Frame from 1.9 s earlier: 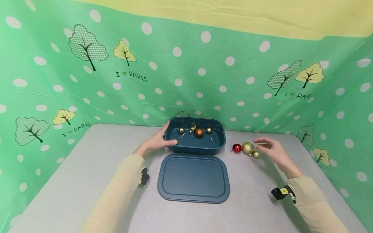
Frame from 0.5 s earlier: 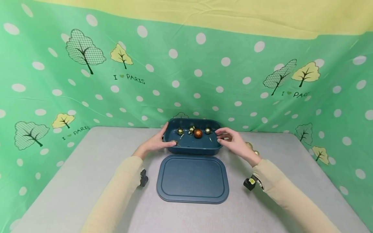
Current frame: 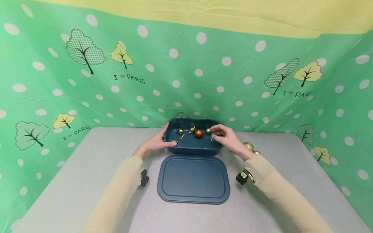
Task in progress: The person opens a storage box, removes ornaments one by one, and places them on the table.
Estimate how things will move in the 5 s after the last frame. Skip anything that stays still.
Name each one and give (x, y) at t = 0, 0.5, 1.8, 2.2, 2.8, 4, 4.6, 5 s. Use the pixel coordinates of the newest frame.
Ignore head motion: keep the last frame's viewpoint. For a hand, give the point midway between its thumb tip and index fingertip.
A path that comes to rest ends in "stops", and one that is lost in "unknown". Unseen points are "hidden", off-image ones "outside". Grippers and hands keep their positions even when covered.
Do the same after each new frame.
orange glitter ball ornament: (199, 133) (199, 133) (198, 133) (198, 136) (196, 134) (208, 139) (221, 140) (233, 140)
right hand: (210, 134) (204, 131) (193, 133) (194, 137) (193, 133) (205, 139) (219, 139) (233, 140)

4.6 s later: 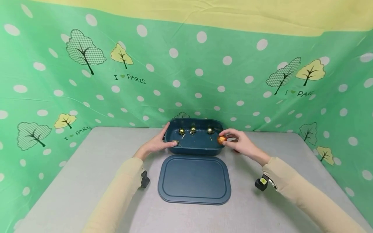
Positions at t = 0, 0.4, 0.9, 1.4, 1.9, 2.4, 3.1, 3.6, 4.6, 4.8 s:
orange glitter ball ornament: (221, 140) (234, 141) (252, 141) (262, 143) (264, 150) (265, 153) stops
right hand: (220, 140) (234, 140) (252, 140) (263, 142) (266, 149) (269, 149) (248, 144) (226, 148) (195, 140) (191, 141)

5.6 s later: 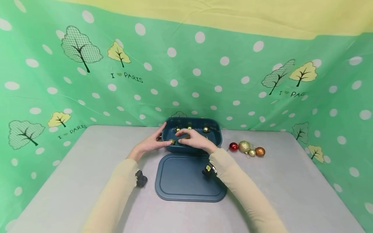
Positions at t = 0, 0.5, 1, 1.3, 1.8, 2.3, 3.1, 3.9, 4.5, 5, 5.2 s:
small gold glitter ball ornament: (173, 142) (173, 142) (173, 142) (173, 142) (174, 142) (177, 141) (194, 142) (214, 144) (225, 146) (232, 150) (232, 152)
right hand: (175, 139) (171, 139) (168, 142) (168, 145) (168, 143) (174, 140) (191, 142) (213, 144) (224, 147) (231, 151) (231, 153)

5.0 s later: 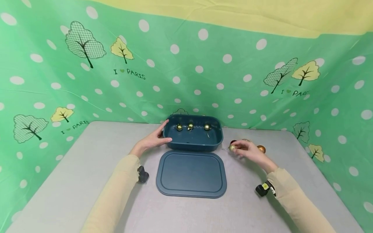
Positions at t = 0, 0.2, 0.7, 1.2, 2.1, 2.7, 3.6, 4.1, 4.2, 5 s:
right hand: (232, 149) (232, 151) (236, 153) (237, 152) (233, 150) (221, 139) (207, 129) (203, 128) (202, 128) (200, 125)

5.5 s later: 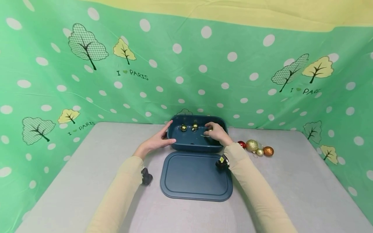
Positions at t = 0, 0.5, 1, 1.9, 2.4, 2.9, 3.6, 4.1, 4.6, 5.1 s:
small pale gold ball ornament: (209, 131) (206, 135) (203, 134) (208, 133) (218, 135) (225, 134) (237, 135) (244, 141) (246, 149) (246, 155)
right hand: (203, 130) (201, 134) (201, 134) (205, 133) (216, 136) (223, 134) (236, 135) (243, 142) (246, 151) (245, 156)

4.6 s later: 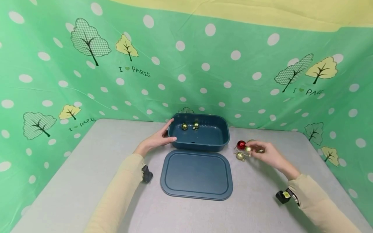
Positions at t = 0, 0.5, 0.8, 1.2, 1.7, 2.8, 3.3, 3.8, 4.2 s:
right hand: (247, 151) (246, 156) (245, 157) (249, 155) (244, 153) (222, 141) (214, 135) (205, 132) (201, 130)

